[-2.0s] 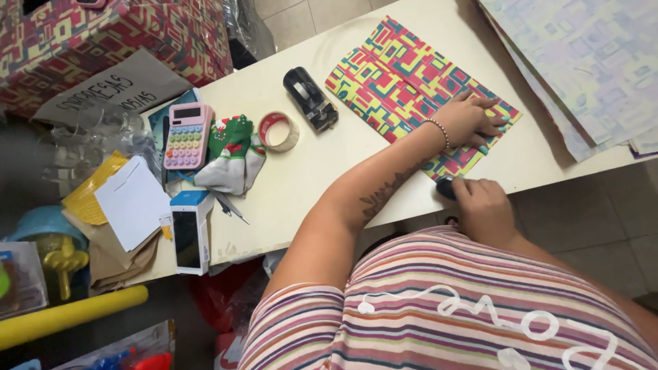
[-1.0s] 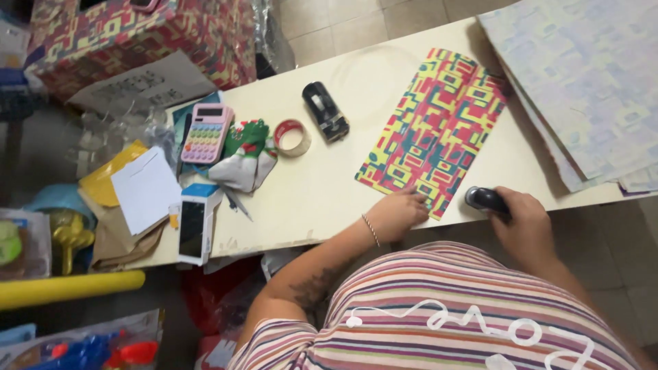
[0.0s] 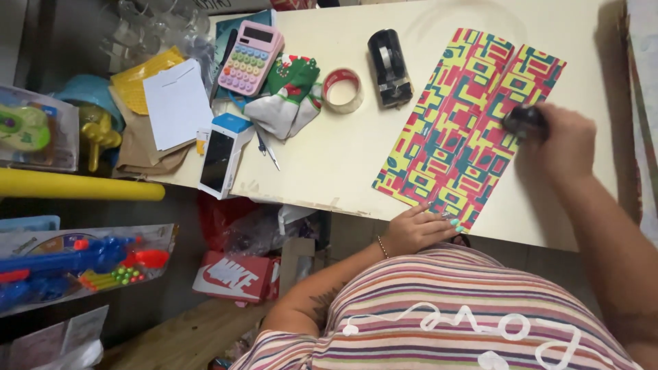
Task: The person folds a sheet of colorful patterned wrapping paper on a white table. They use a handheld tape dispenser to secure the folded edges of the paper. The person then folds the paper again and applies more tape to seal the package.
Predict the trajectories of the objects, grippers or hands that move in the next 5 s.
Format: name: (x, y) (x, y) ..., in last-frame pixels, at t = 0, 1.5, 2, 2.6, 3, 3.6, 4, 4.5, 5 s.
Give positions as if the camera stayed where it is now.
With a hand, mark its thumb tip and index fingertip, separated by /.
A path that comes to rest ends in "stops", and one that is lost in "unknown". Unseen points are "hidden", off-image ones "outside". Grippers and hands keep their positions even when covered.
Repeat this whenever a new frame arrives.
folded colorful patterned paper bag: (469, 125) (495, 129) (479, 137) (477, 140) (482, 137) (486, 143) stops
black and purple stapler: (526, 123) (444, 117) (511, 7) (564, 137) (572, 153) stops
left hand: (445, 239)/(456, 230) (427, 217)/(431, 211) (425, 219)/(427, 211) (432, 230)/(431, 218) (468, 174)/(473, 142) (472, 176)/(487, 149) (484, 166)/(494, 133) (488, 165)/(501, 138) (488, 159)/(502, 132)
right hand: (531, 133)/(529, 111) (446, 131)/(446, 107) (497, 11)/outside (549, 150)/(584, 130) (448, 208)/(481, 162) (455, 211)/(469, 179) (455, 211)/(473, 177) (470, 203)/(493, 173) (466, 202)/(497, 162)

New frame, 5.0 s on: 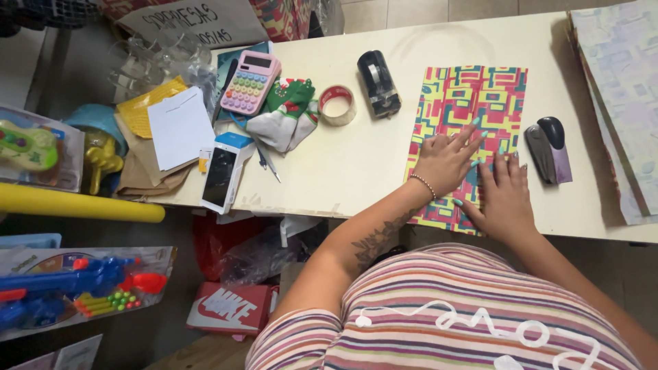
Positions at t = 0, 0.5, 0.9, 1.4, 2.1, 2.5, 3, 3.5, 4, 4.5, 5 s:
folded colorful patterned paper bag: (468, 147) (464, 147) (462, 149) (463, 148) (463, 149) (467, 150) (471, 147) (452, 132) (438, 118) (400, 109) (400, 110)
black and purple stapler: (548, 151) (548, 151) (552, 141) (503, 207) (517, 104) (522, 62) (553, 114) stops
black tape dispenser: (378, 84) (378, 84) (378, 84) (378, 84) (378, 84) (378, 84) (378, 84) (377, 83) (342, 107) (286, 108) (297, 106)
left hand: (473, 161)/(483, 136) (472, 163)/(484, 146) (476, 168)/(484, 146) (479, 212)/(486, 146) (476, 213)/(484, 147) (474, 214)/(482, 149) (483, 193)/(480, 140) (382, 118)/(384, 95) (331, 140)/(332, 123) (288, 140)/(287, 121) (299, 141)/(297, 126)
right hand: (458, 202)/(482, 164) (465, 200)/(485, 163) (557, 160)/(567, 135) (532, 224)/(518, 195) (529, 111)/(525, 87) (527, 71)/(530, 57) (539, 139)/(564, 104) (460, 231)/(458, 195) (435, 229)/(433, 189) (400, 212)/(395, 178) (419, 215)/(421, 183)

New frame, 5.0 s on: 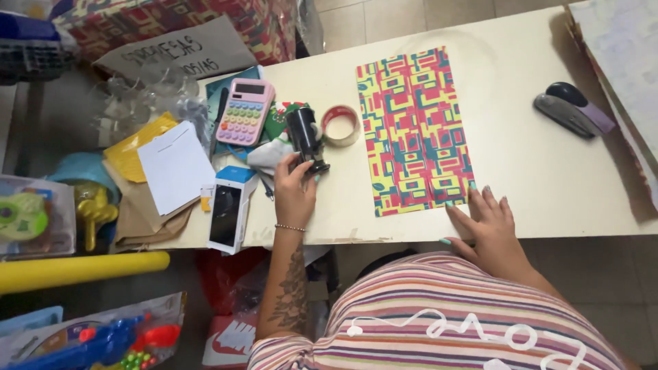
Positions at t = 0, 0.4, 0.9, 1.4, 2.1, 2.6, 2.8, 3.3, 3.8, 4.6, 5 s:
black tape dispenser: (306, 139) (302, 167) (315, 207) (325, 209) stops
patterned wrapping paper sheet: (625, 72) (625, 72) (625, 72) (625, 72) outside outside outside outside outside outside outside
left hand: (314, 177)/(311, 163) (305, 202)/(295, 196) (312, 242)/(308, 234) (396, 230)/(400, 220) outside/(642, 161) outside outside outside outside outside outside
right hand: (448, 242)/(447, 209) (457, 244)/(455, 212) (449, 244)/(454, 212) outside outside outside outside outside outside outside outside

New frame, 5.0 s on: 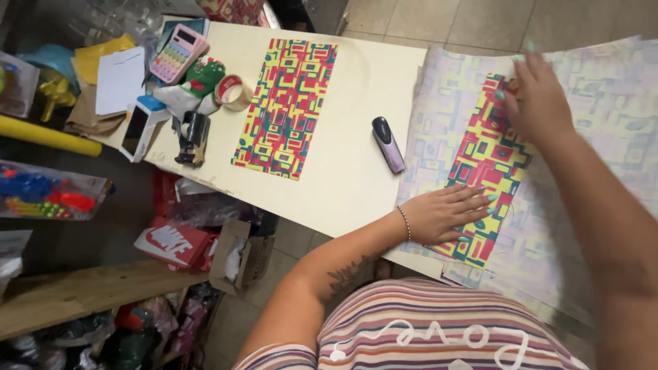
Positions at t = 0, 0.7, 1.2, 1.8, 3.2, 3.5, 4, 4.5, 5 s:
patterned wrapping paper sheet: (504, 175) (516, 182) (512, 175) (504, 169) (514, 188) (511, 188) (507, 189) (500, 184) (505, 182)
left hand: (464, 238)/(490, 212) (464, 238)/(484, 199) (475, 235)/(478, 190) (473, 235)/(476, 190) (488, 240)/(501, 209) (488, 239)/(501, 210) (486, 238)/(507, 207) (486, 231)/(511, 218) (486, 235)/(515, 218)
right hand: (505, 98)/(516, 63) (496, 229)/(501, 197) (495, 211)/(493, 182) (473, 93)/(461, 84) (565, 285)/(588, 269) (569, 288)/(640, 294) (529, 269)/(541, 263) (467, 263)/(481, 241) (511, 223)/(523, 189)

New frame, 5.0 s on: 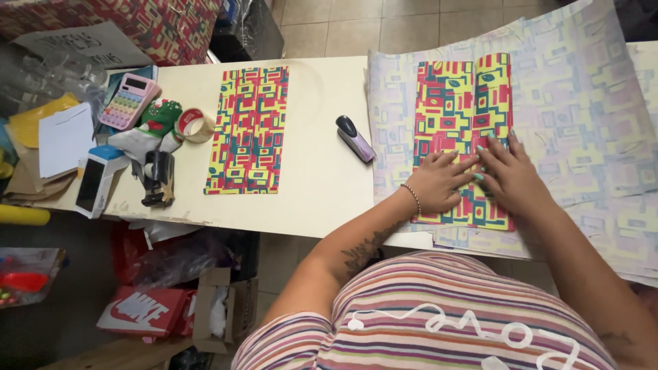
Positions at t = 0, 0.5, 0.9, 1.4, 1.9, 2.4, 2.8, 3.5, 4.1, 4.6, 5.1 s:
left hand: (462, 193)/(480, 172) (465, 190)/(479, 164) (468, 192)/(484, 160) (472, 190)/(479, 162) (471, 190)/(480, 164) (467, 191)/(477, 164) (468, 192)/(478, 164) (472, 195)/(479, 161) (475, 212)/(477, 163) stops
right hand: (479, 176)/(479, 146) (476, 178)/(477, 148) (481, 178)/(483, 146) (471, 177)/(476, 144) (484, 165)/(489, 135) (511, 92)/(500, 79) (491, 100)/(494, 73) (497, 187)/(500, 164) (523, 228)/(519, 214) (498, 122)/(491, 131) (505, 52)/(498, 59)

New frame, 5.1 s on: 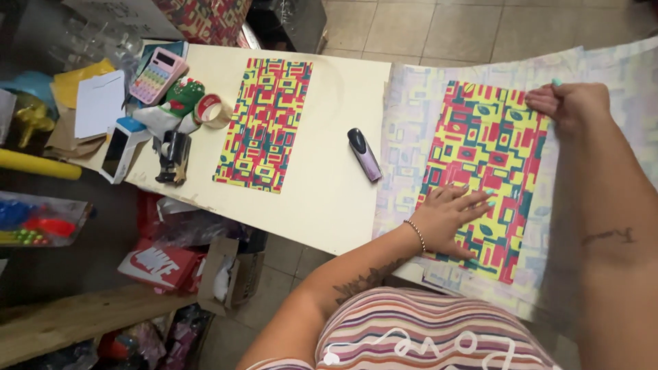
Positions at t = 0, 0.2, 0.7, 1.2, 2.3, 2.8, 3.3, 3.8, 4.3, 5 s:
patterned wrapping paper sheet: (483, 177) (483, 179) (481, 176) (480, 179) (481, 184) (480, 185) (488, 184) (490, 180) (495, 184) (490, 189)
left hand: (474, 259)/(490, 206) (477, 261)/(495, 205) (476, 258)/(492, 205) (477, 261)/(493, 208) (478, 246)/(494, 209) (464, 284)/(467, 271) (468, 263)/(465, 264) (466, 251)/(462, 258) (455, 254)/(455, 251) (430, 254)/(426, 246)
right hand: (551, 90)/(542, 96) (541, 139)/(550, 135) (530, 254)/(522, 262) (516, 296)/(516, 266) (479, 287)/(478, 277) (483, 283)/(488, 273) (506, 285)/(507, 277) (476, 290)/(476, 271) (475, 292)/(471, 275) (472, 293)/(465, 274)

